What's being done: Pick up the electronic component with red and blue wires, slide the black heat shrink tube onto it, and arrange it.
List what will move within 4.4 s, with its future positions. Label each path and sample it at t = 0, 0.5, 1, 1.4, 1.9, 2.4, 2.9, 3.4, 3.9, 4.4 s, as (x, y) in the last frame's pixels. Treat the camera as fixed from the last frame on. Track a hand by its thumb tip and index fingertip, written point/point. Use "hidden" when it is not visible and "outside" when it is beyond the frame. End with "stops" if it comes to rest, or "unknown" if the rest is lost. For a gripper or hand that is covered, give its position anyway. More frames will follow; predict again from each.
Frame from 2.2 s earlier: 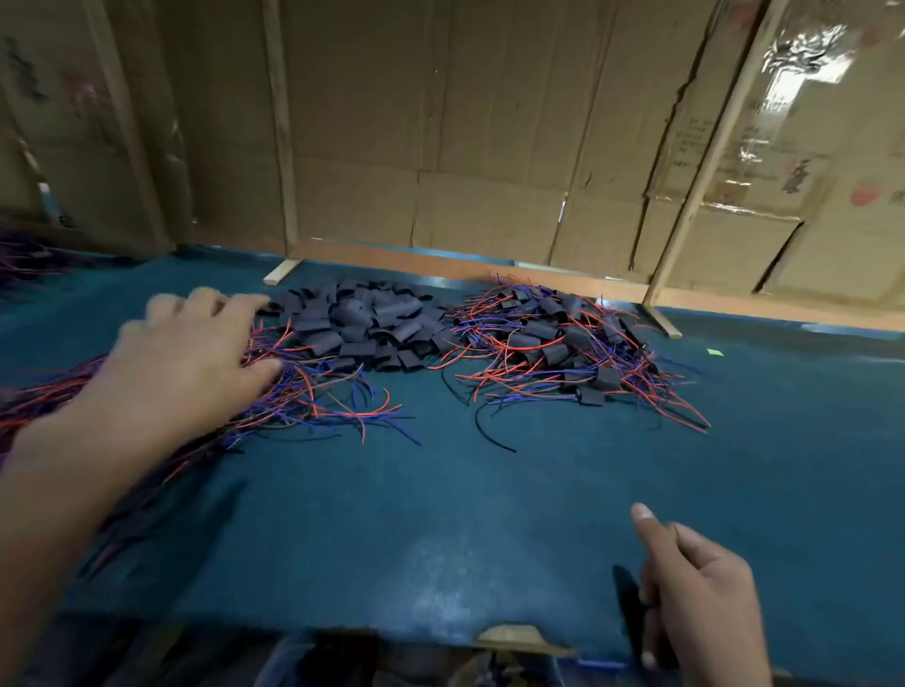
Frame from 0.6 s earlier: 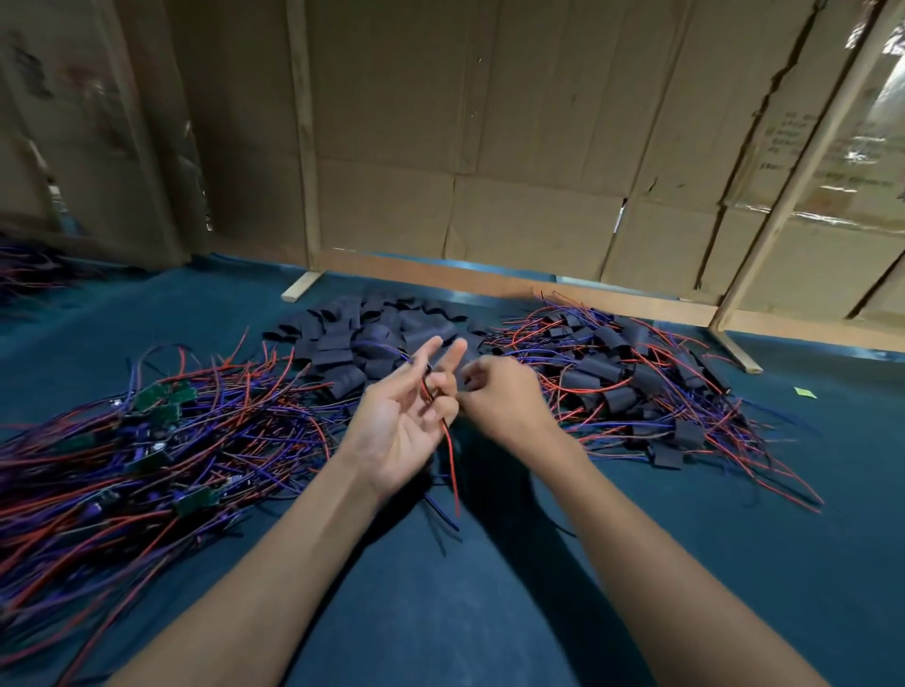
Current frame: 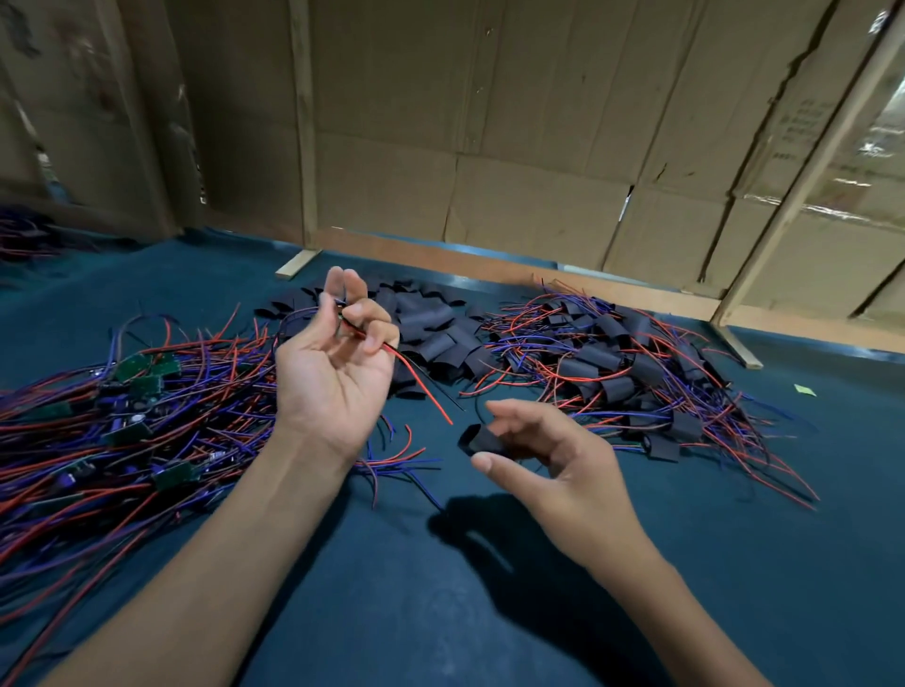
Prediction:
small circuit board with red and blue wires: (344, 312) (361, 315) (368, 324) (371, 334) (368, 335) (367, 331) (398, 332) (470, 364) (481, 348) (508, 372)
black heat shrink tube: (481, 441) (479, 439) (475, 453) (467, 463) (468, 465) (471, 460) (477, 443) (515, 418) (500, 347) (522, 371)
left hand: (347, 296)/(354, 276) (363, 302)/(368, 278) (370, 311)/(376, 286) (376, 319)/(381, 295) (374, 320)/(375, 299) (372, 317)/(374, 297) (416, 323)/(430, 302) (499, 373)/(508, 357) (477, 344)/(478, 345) (498, 368)/(498, 370)
right hand: (479, 464)/(490, 413) (479, 464)/(492, 408) (476, 475)/(484, 416) (466, 488)/(476, 426) (465, 486)/(473, 429) (470, 486)/(476, 428) (475, 467)/(479, 436) (505, 437)/(520, 406) (500, 361)/(499, 329) (526, 385)/(526, 342)

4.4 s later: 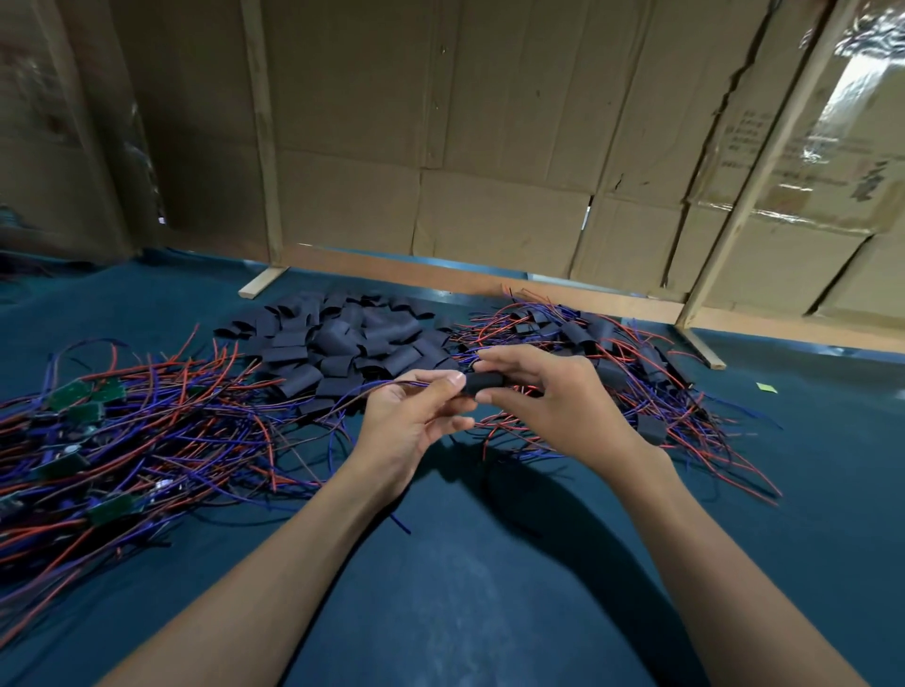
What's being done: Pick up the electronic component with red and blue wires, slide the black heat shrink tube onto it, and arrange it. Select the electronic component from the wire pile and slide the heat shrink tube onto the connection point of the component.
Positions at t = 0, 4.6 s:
left hand: (460, 379)/(459, 381) (498, 379)/(476, 398)
right hand: (487, 395)/(486, 352) (394, 238)/(386, 219)

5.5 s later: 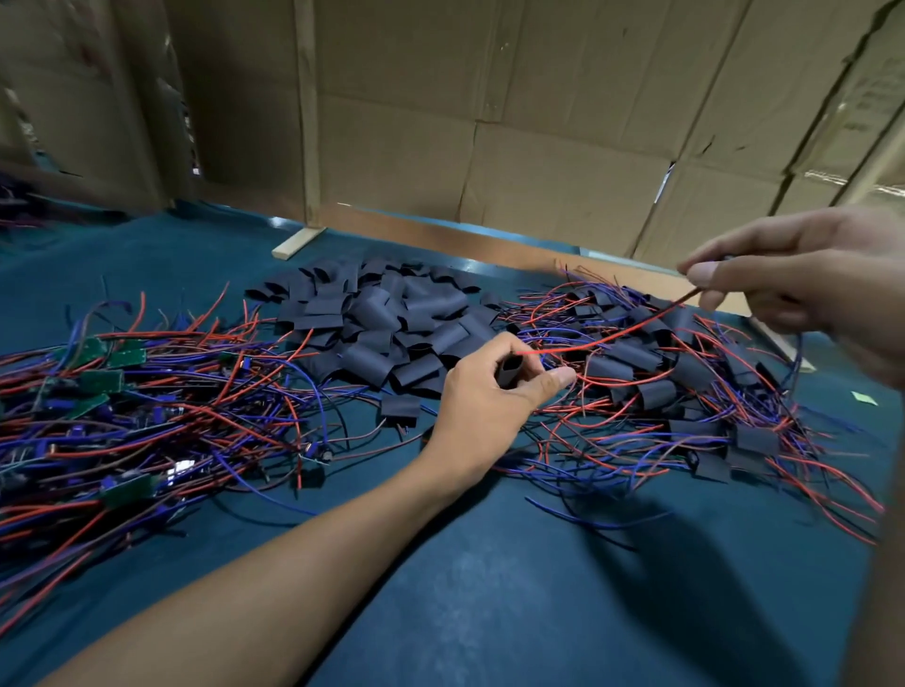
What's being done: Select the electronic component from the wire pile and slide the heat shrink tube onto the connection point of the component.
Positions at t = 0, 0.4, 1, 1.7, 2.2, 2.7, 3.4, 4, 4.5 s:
small circuit board with red and blue wires: (711, 272) (739, 268) (741, 274) (595, 323) (531, 298) (531, 260) (525, 248) (512, 267) (536, 292)
black heat shrink tube: (509, 371) (512, 370) (541, 394) (558, 376) (517, 307) (516, 275) (501, 273) (504, 268) (528, 295)
left hand: (570, 370)/(537, 382) (570, 372)/(535, 384) (603, 406)/(569, 402) (611, 379)/(545, 380) (544, 313)/(505, 311) (552, 280)/(507, 280) (551, 268)/(490, 274) (522, 270)/(491, 270) (536, 357)/(542, 228)
right hand: (696, 274)/(673, 261) (727, 284)/(687, 266) (731, 288)/(690, 275) (602, 323)/(579, 313) (535, 305)/(539, 291) (535, 268)/(545, 267) (537, 259)/(543, 254) (508, 291)/(518, 268) (548, 278)/(556, 279)

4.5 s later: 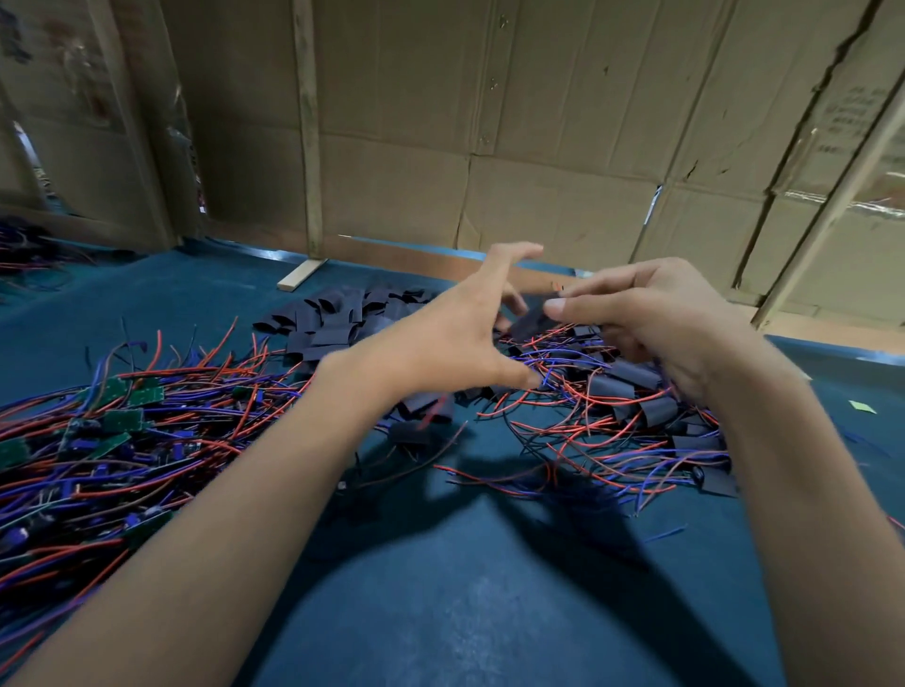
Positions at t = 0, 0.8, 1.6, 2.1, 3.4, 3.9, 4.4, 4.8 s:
small circuit board with red and blue wires: hidden hidden (599, 285) (624, 297) (638, 308) (644, 324) (579, 314) (526, 323)
black heat shrink tube: hidden (408, 314) (424, 288) (450, 300) (448, 286) (449, 279) (479, 301) (490, 309)
left hand: (540, 381)/(539, 257) (415, 339)/(406, 310) (436, 313)/(429, 290) (458, 331)/(460, 295) (448, 315)/(457, 277) (450, 309)/(460, 269) (472, 322)/(493, 287) (486, 326)/(515, 300)
right hand: (548, 306)/(556, 306) (298, 483)/(316, 456) (594, 267)/(581, 285) (614, 286)/(577, 283) (603, 302)/(588, 306) (598, 321)/(592, 325) (545, 317)/(547, 308) (537, 350)/(513, 322)

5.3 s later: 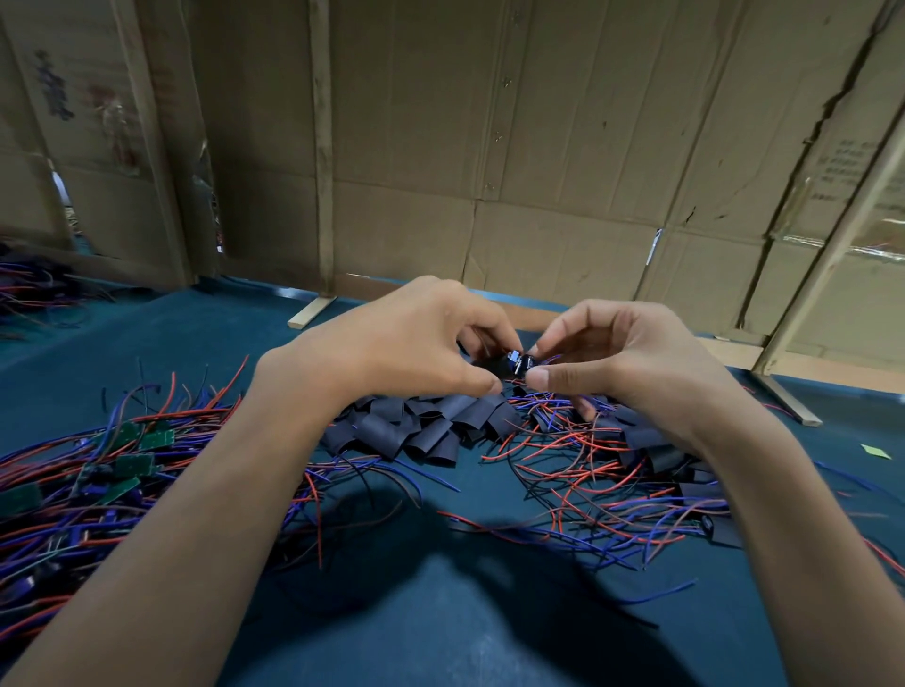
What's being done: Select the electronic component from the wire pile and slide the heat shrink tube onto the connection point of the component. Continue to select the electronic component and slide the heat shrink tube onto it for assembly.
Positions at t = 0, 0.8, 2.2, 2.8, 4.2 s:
small circuit board with red and blue wires: (518, 364) (547, 352) hidden hidden hidden
black heat shrink tube: (501, 364) (537, 352) hidden hidden hidden
small circuit board with red and blue wires: hidden hidden (501, 490) (538, 435) (718, 282)
black heat shrink tube: hidden hidden (400, 224) (458, 278) (516, 382)
left hand: (496, 384)/(526, 358) (526, 361)/(518, 331) (396, 230)/(409, 247) (457, 282)/(451, 267) (496, 391)/(517, 368)
right hand: (533, 389)/(539, 361) (568, 372)/(558, 351) (568, 487)/(579, 468) (543, 455)/(547, 438) (739, 284)/(706, 279)

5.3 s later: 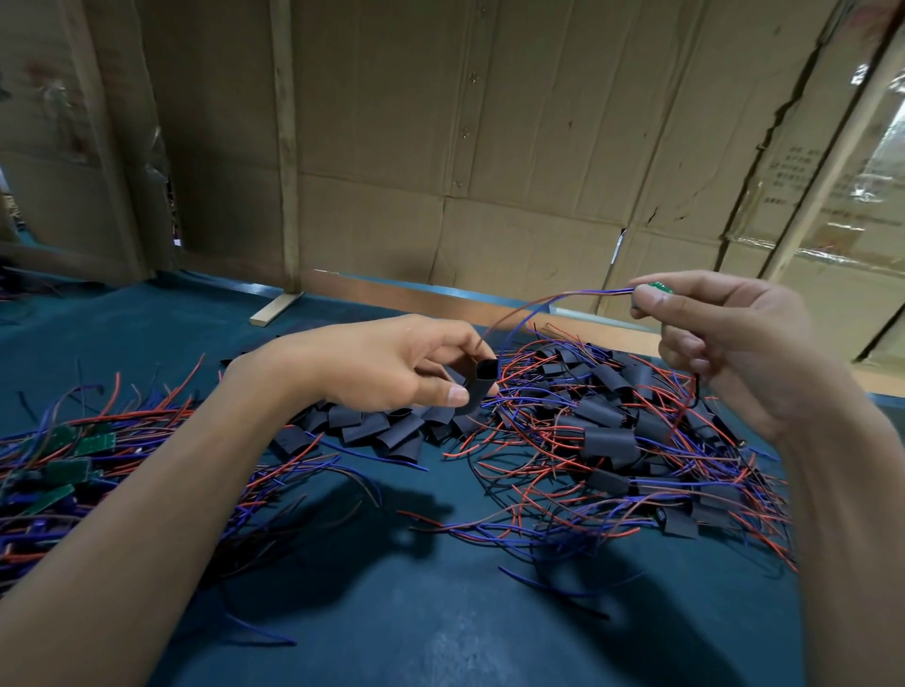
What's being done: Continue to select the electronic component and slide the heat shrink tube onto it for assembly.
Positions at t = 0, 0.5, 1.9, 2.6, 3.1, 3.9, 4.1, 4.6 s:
small circuit board with red and blue wires: (656, 290) (643, 281) (516, 320) (510, 330) (504, 334) hidden hidden hidden
black heat shrink tube: (478, 384) (476, 388) (482, 331) (485, 339) (488, 339) hidden hidden hidden
small circuit board with red and blue wires: hidden hidden hidden hidden hidden hidden (263, 429) (416, 385)
left hand: (460, 391)/(487, 367) (461, 395)/(483, 369) (491, 344)/(499, 308) (491, 348)/(505, 319) (491, 352)/(505, 311) (312, 394)/(343, 380) (355, 330)/(383, 292) (435, 248)/(431, 197)
right hand: (651, 296)/(630, 297) (653, 280)/(633, 286) (537, 342)/(527, 321) (525, 330)/(526, 323) (528, 348)/(524, 332) (665, 315)/(668, 335) (568, 309)/(563, 325) (398, 407)/(387, 380)

